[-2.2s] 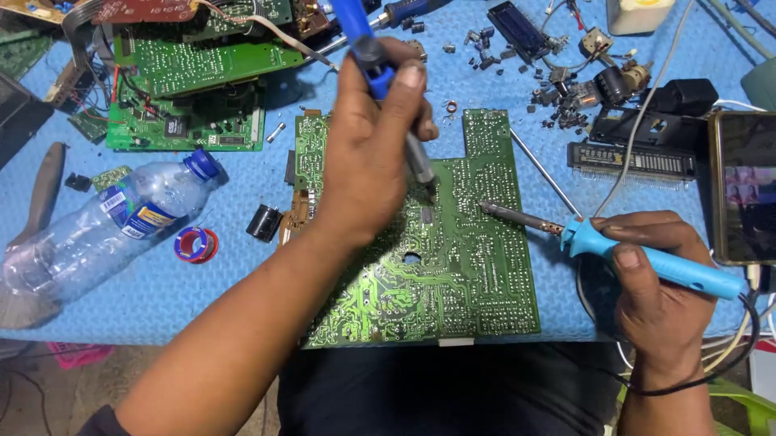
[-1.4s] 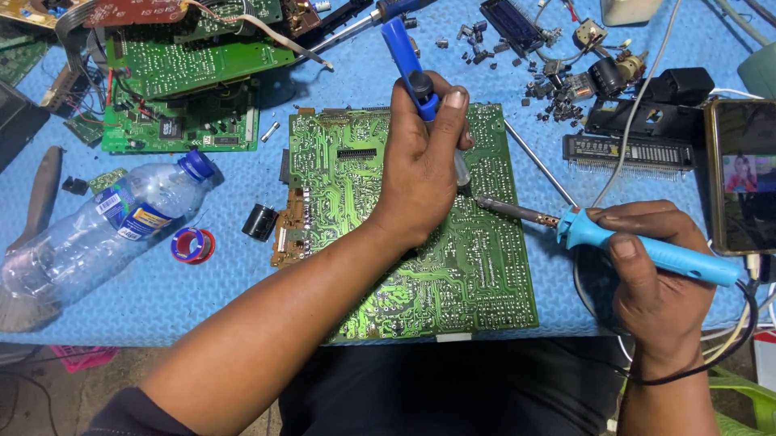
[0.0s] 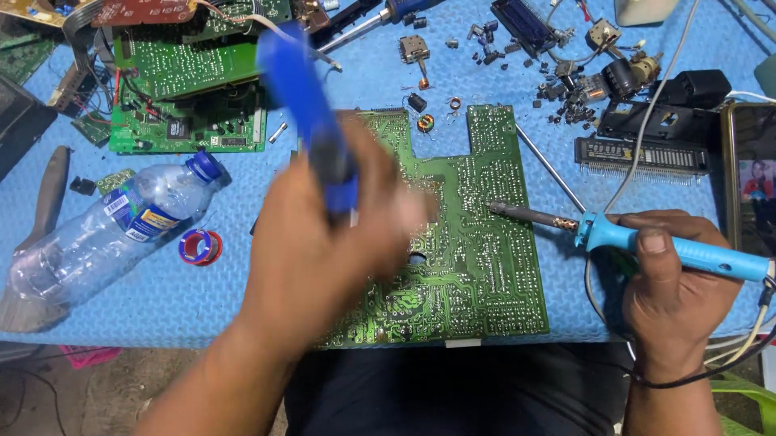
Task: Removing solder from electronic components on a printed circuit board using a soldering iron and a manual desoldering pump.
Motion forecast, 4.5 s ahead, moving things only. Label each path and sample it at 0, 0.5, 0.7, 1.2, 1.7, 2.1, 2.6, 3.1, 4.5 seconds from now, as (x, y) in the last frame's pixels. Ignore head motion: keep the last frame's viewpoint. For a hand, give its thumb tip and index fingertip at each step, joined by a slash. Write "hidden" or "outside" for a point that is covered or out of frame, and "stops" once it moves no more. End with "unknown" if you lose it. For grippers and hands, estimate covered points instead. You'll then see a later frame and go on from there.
blue and silver desoldering pump: (327, 157) (311, 142) (305, 136) (293, 124) (387, 91) (419, 122) (428, 130) (456, 136) (247, 143)
left hand: (429, 203)/(375, 211) (458, 363)/(423, 370) (459, 356)/(432, 365) (320, 117)/(325, 100) (419, 77)/(420, 58) (446, 115)/(446, 111) (455, 127)/(452, 117) (483, 139)/(485, 127) (241, 111)/(262, 121)

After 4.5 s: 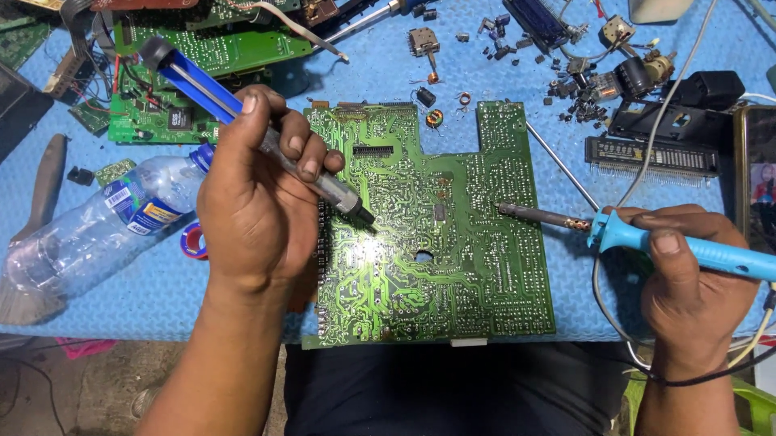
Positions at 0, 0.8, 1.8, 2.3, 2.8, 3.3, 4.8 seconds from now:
blue and silver desoldering pump: (261, 136) (279, 122) (257, 136) (327, 113) (449, 113) (463, 123) (299, 123)
left hand: (256, 102)/(277, 113) (280, 93)/(296, 93) (215, 99)/(250, 100) (349, 101)/(347, 70) (482, 103)/(477, 95) (498, 118)/(492, 110) (208, 53)/(315, 136)
right hand: (653, 233)/(647, 226) (650, 242)/(647, 232) (650, 244)/(649, 235) (646, 246)/(642, 239) (640, 244)/(637, 235) (643, 245)/(640, 236) (652, 245)/(645, 237)

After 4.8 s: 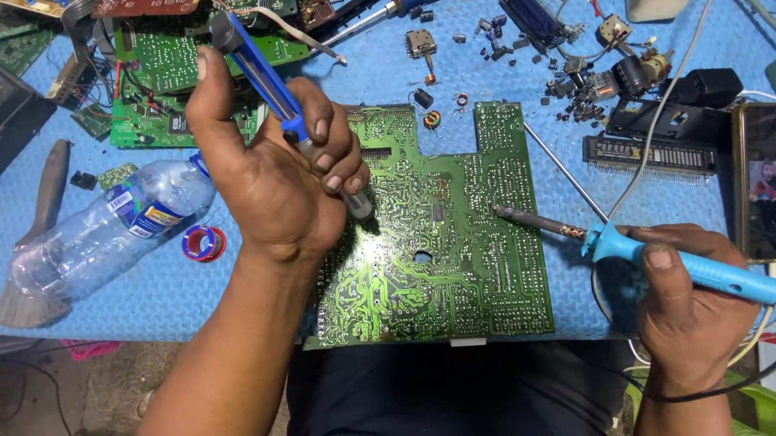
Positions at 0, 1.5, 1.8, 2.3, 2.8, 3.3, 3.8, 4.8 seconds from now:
blue and silver desoldering pump: (295, 127) (396, 101) (438, 117) (457, 127) (407, 99) (294, 115) (283, 109) (393, 86)
light blue soldering iron: (634, 251) (626, 259) (625, 258) (625, 260) (644, 263) (632, 261) stops
left hand: (204, 61)/(310, 140) (428, 86)/(421, 69) (467, 100)/(466, 97) (488, 122)/(484, 112) (442, 85)/(440, 65) (266, 72)/(304, 96) (274, 74)/(292, 68) (425, 66)/(426, 49)
right hand: (650, 244)/(643, 236) (635, 261)/(636, 249) (634, 257)/(636, 247) (632, 260)/(636, 255) (673, 258)/(662, 251) (643, 256)/(643, 245) (643, 252)/(640, 244) (634, 259)/(639, 247)

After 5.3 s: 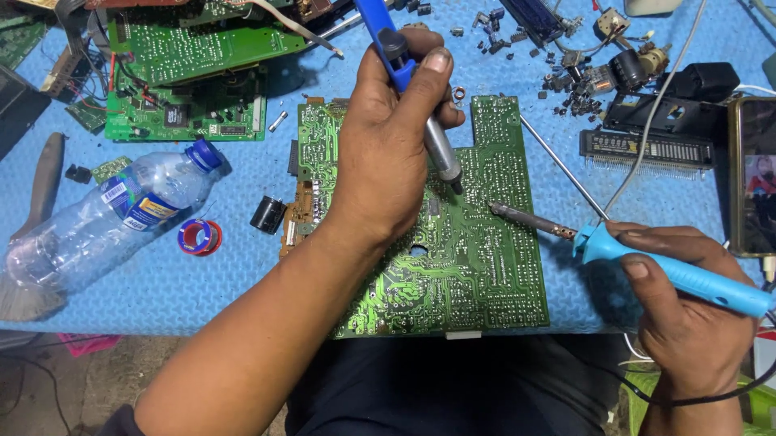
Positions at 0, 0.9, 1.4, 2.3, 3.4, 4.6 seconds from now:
blue and silver desoldering pump: (404, 78) (434, 77) (446, 89) (482, 125) (245, 94) (326, 92)
left hand: (438, 60)/(436, 45) (472, 64)/(471, 48) (481, 78)/(478, 67) (515, 129)/(518, 117) (241, 62)/(247, 62) (351, 84)/(345, 62)

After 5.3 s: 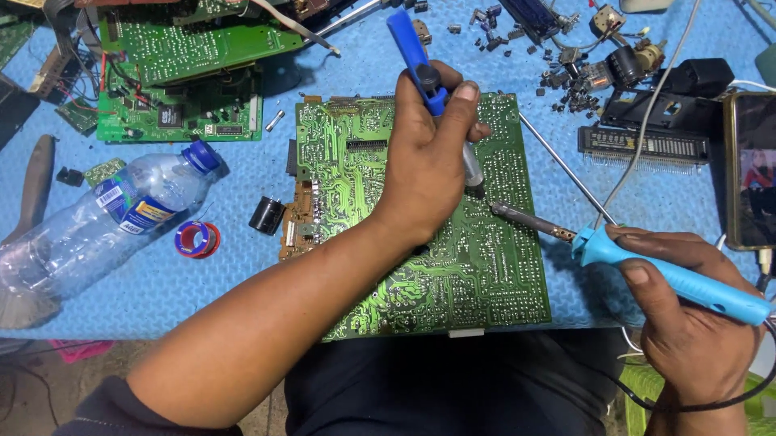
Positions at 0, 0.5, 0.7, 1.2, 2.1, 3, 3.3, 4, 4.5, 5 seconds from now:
blue and silver desoldering pump: (438, 102) (460, 111) (494, 132) (349, 84) (248, 100) (364, 92) (397, 86) (419, 82) (449, 109) (461, 113)
light blue soldering iron: (624, 257) (625, 257) (625, 257) (642, 267) (629, 265) stops
left hand: (469, 91)/(458, 86) (493, 106)/(486, 93) (524, 140)/(523, 132) (268, 8)/(376, 77) (240, 68)/(242, 45) (397, 86)/(396, 61) (431, 77)/(429, 50) (453, 72)/(453, 51) (483, 102)/(477, 81) (494, 110)/(490, 85)
right hand: (628, 260)/(628, 245) (630, 257)/(629, 246) (626, 263)/(630, 241) (654, 263)/(652, 251) (637, 267)/(643, 248) (632, 267)/(634, 254) stops

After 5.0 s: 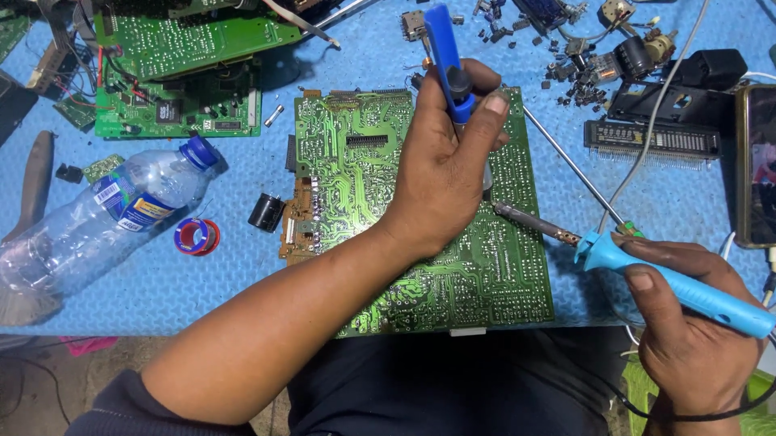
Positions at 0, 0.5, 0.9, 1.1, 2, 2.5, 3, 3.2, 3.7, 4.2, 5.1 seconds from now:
blue and silver desoldering pump: (462, 107) (502, 127) (398, 51) (274, 48) (268, 115) (315, 87) (349, 84) (348, 82) (361, 79) (379, 80) (444, 104)
light blue soldering iron: (629, 264) (630, 263) (651, 265) (640, 266) (632, 269) (631, 268) (632, 266) (633, 263) (630, 269) stops
left hand: (496, 104)/(492, 78) (535, 137)/(540, 118) (402, 26)/(445, 21) outside/(306, 58) (268, 87)/(261, 56) (331, 70)/(330, 39) (377, 69)/(377, 41) (377, 70)/(377, 41) (390, 69)/(393, 41) (413, 70)/(412, 37) (476, 100)/(468, 77)
right hand: (636, 267)/(640, 251) (637, 267)/(641, 249) (663, 260)/(666, 255) (652, 266)/(654, 252) (641, 270)/(649, 257) (639, 274)/(645, 256) (639, 265)/(648, 255) (643, 262)/(648, 250) (635, 275)/(640, 257) (636, 274)/(645, 257) (632, 271)/(633, 260)

